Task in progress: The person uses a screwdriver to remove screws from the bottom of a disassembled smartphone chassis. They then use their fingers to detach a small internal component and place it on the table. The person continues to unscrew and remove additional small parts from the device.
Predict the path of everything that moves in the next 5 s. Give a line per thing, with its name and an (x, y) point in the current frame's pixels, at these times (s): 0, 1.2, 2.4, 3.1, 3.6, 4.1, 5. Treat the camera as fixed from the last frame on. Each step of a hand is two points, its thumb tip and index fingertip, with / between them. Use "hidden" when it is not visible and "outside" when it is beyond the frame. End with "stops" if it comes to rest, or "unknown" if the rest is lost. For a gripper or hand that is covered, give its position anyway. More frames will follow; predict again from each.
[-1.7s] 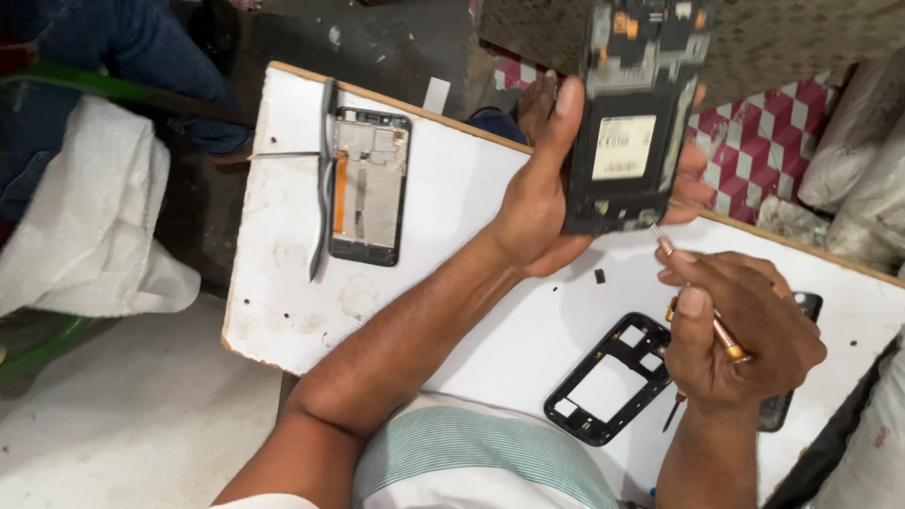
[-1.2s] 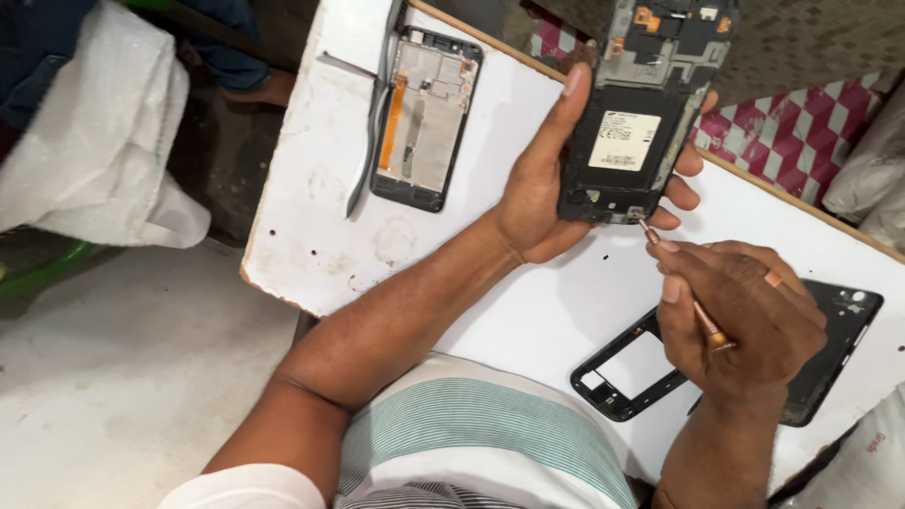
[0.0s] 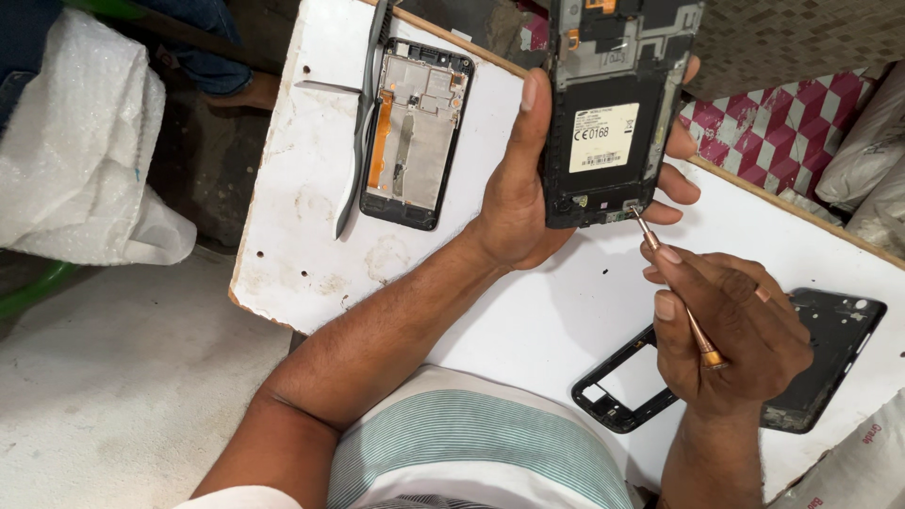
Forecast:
black phone chassis with white label: (614, 96) (592, 83) (603, 91) (600, 91) (596, 87) (602, 85) (587, 82)
copper precision screwdriver: (674, 287) (683, 290) (675, 285) (673, 292) (677, 294) (654, 288) (737, 291)
left hand: (528, 97)/(669, 85) (499, 84)/(648, 71) (513, 92)/(662, 76) (506, 92)/(660, 75) (501, 85)/(657, 69) (506, 78)/(661, 71) (522, 92)/(646, 58)
right hand: (665, 278)/(666, 255) (673, 274)/(672, 255) (666, 275)/(668, 252) (663, 280)/(659, 258) (668, 284)/(667, 260) (639, 280)/(645, 261) (730, 276)/(733, 246)

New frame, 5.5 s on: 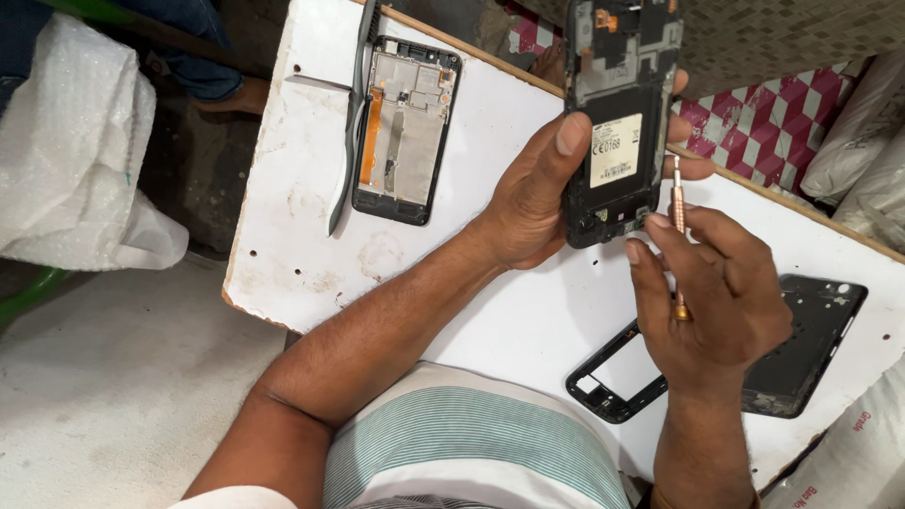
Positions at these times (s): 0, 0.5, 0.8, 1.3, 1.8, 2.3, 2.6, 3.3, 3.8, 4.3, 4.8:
black phone chassis with white label: (621, 110) (635, 115) (617, 104) (561, 67) stops
copper precision screwdriver: (679, 235) (675, 231) (703, 231) (672, 234) (662, 224) (643, 223) (644, 226) (705, 217) (715, 228) (687, 222) (691, 214)
tiny green circuit board: (633, 226) (632, 234) (673, 237) (627, 234) (591, 232) (591, 232) (626, 231) (721, 228) (716, 255) (656, 252) (649, 249)
left hand: (563, 135)/(659, 90) (582, 129)/(668, 105) (557, 103)/(665, 95) (494, 71)/(618, 46) (484, 66)/(612, 38) (472, 57)/(613, 39) (476, 59)/(616, 38) (472, 52)/(621, 47) (472, 52)/(621, 47) (476, 56)/(621, 47) (478, 58)/(621, 49)
right hand: (631, 241)/(656, 226) (636, 229)/(655, 229) (686, 242)/(688, 233) (653, 241)/(655, 230) (635, 240)/(633, 218) (605, 247)/(618, 228) (601, 237)/(609, 226) (740, 237)/(724, 236) (728, 266)/(731, 262) (661, 264)/(673, 250) (645, 263)/(657, 240)

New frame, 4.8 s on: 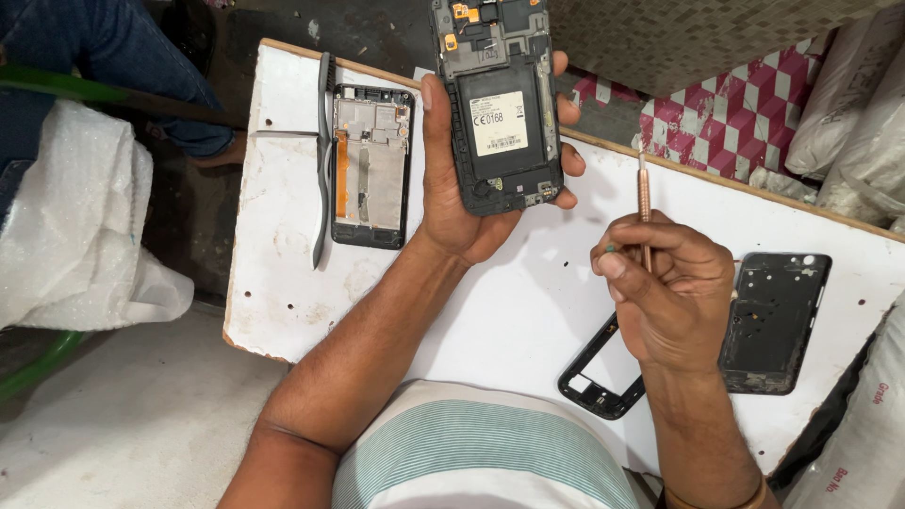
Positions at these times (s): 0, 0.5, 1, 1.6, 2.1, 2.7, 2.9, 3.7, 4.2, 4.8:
black phone chassis with white label: (498, 88) (500, 87) (508, 90) (512, 92) (539, 108) (542, 109) (539, 108) (536, 109) (545, 116) (577, 135)
copper precision screwdriver: (645, 212) (659, 215) (662, 220) (657, 218) (659, 220) (664, 212) (660, 209) (657, 220) (675, 232) (675, 233)
left hand: (422, 94)/(554, 69) (422, 93)/(556, 68) (432, 95)/(565, 72) (431, 94)/(565, 70) (464, 110)/(591, 89) (472, 115)/(591, 91) (471, 114)/(590, 90) (466, 113)/(588, 90) (473, 111)/(598, 98) (509, 132)/(613, 131)
right hand: (610, 262)/(617, 240) (613, 266)/(621, 260) (602, 265)/(615, 256) (609, 263)/(615, 244) (613, 256)/(616, 234) (623, 248)/(621, 234) (620, 250)/(621, 227) (606, 266)/(616, 247) (599, 269)/(620, 255) (587, 250)/(614, 244)

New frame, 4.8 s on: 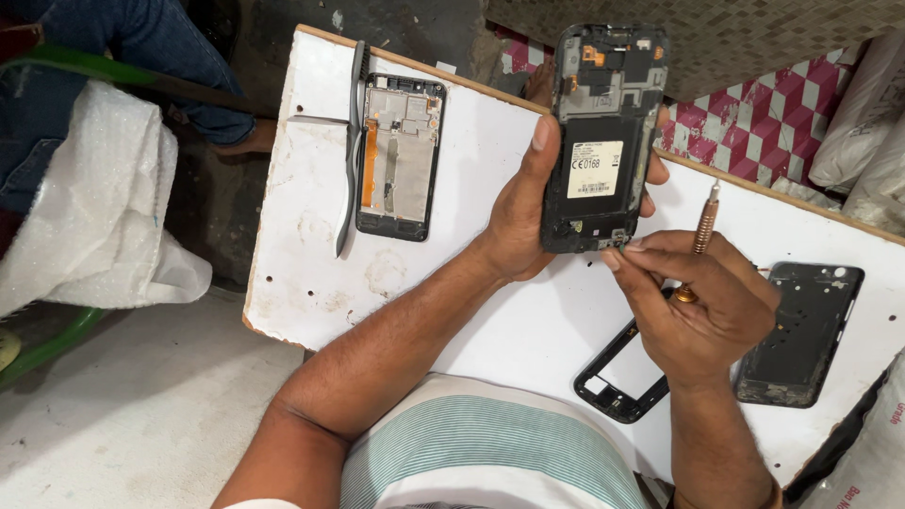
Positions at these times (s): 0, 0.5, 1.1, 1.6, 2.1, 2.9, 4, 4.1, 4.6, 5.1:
black phone chassis with white label: (605, 134) (596, 128) (600, 128) (576, 121) (535, 87) (575, 104) (575, 101) (577, 103) (593, 115) (618, 129)
copper precision screwdriver: (701, 238) (663, 238) (670, 232) (694, 227) (700, 186) (707, 202) (685, 200) stops
tiny green circuit board: (617, 249) (603, 243) (602, 240) hidden hidden (675, 239) (634, 228) (634, 223) stops
left hand: (537, 129)/(642, 131) (528, 118)/(638, 121) (531, 125)/(638, 120) (501, 103)/(626, 104) (451, 87)/(584, 72) (502, 97)/(622, 90) (504, 118)/(623, 98) (508, 125)/(624, 100) (524, 154)/(639, 120) (543, 185)/(653, 150)
right hand: (609, 251)/(638, 246) (600, 252)/(614, 237) (607, 247)/(620, 231) (623, 242)/(641, 234) (650, 213)/(656, 200) (683, 247)/(675, 237) (642, 237)/(657, 236) (639, 232)/(660, 231) (642, 227)/(669, 233) (646, 224)/(673, 236)

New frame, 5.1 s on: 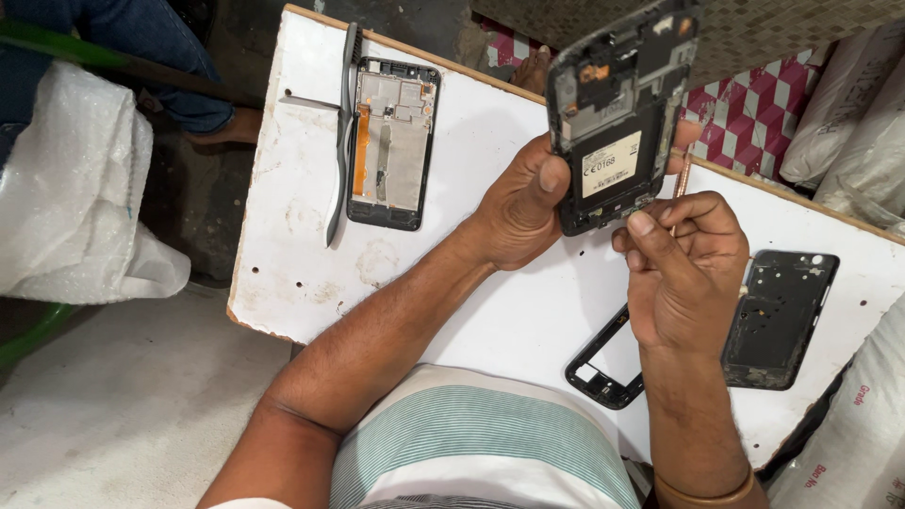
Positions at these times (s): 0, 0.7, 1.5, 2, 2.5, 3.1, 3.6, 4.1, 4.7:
black phone chassis with white label: (618, 120) (596, 114) (509, 59) (511, 50) (518, 50) (562, 80) (561, 84) stops
copper precision screwdriver: (680, 195) (675, 219) (629, 183) (606, 224) (460, 319) hidden hidden hidden hidden
tiny green circuit board: (632, 212) (626, 227) (585, 171) (585, 171) (585, 171) (620, 216) (610, 221) (617, 215) (611, 208)
left hand: (543, 177)/(649, 143) (517, 143)/(646, 119) (432, 87)/(553, 62) (435, 79)/(556, 51) (447, 77)/(564, 48) (489, 97)/(603, 83) (488, 99)/(604, 86) (492, 104)/(606, 88) (492, 104)/(610, 92)
right hand: (640, 218)/(667, 229) (637, 231)/(657, 238) (599, 207)/(607, 200) (581, 247)/(588, 232) (583, 187)/(595, 169) (619, 225)/(635, 213) (607, 229)/(624, 212) (613, 223)/(629, 204) (614, 218)/(635, 201)

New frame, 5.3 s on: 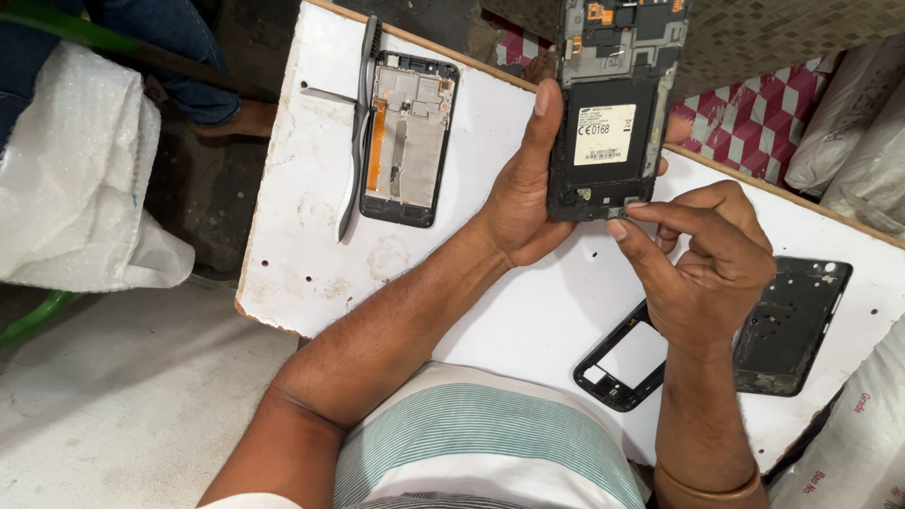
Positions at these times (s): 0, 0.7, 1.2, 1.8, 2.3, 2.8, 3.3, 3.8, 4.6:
black phone chassis with white label: (612, 95) (608, 96) (604, 93) (626, 109) (610, 99) (626, 110) (618, 107) (633, 119) (552, 55)
tiny green circuit board: (618, 212) (619, 213) (620, 211) (629, 228) (631, 216) (639, 220) (635, 222) (629, 227) (586, 165)
left hand: (543, 97)/(649, 105) (535, 95)/(648, 106) (529, 99)/(646, 102) (546, 119)/(662, 124) (533, 116)/(654, 112) (550, 140)/(668, 132) (536, 121)/(661, 126) (553, 154)/(664, 136) (470, 68)/(594, 67)
right hand: (612, 227)/(638, 211) (611, 230)/(642, 209) (651, 224)/(688, 215) (645, 229)/(683, 227) (654, 225)/(681, 215) (658, 215)/(688, 220) (653, 225)/(684, 218) (641, 227)/(683, 226) (578, 265)/(577, 253)

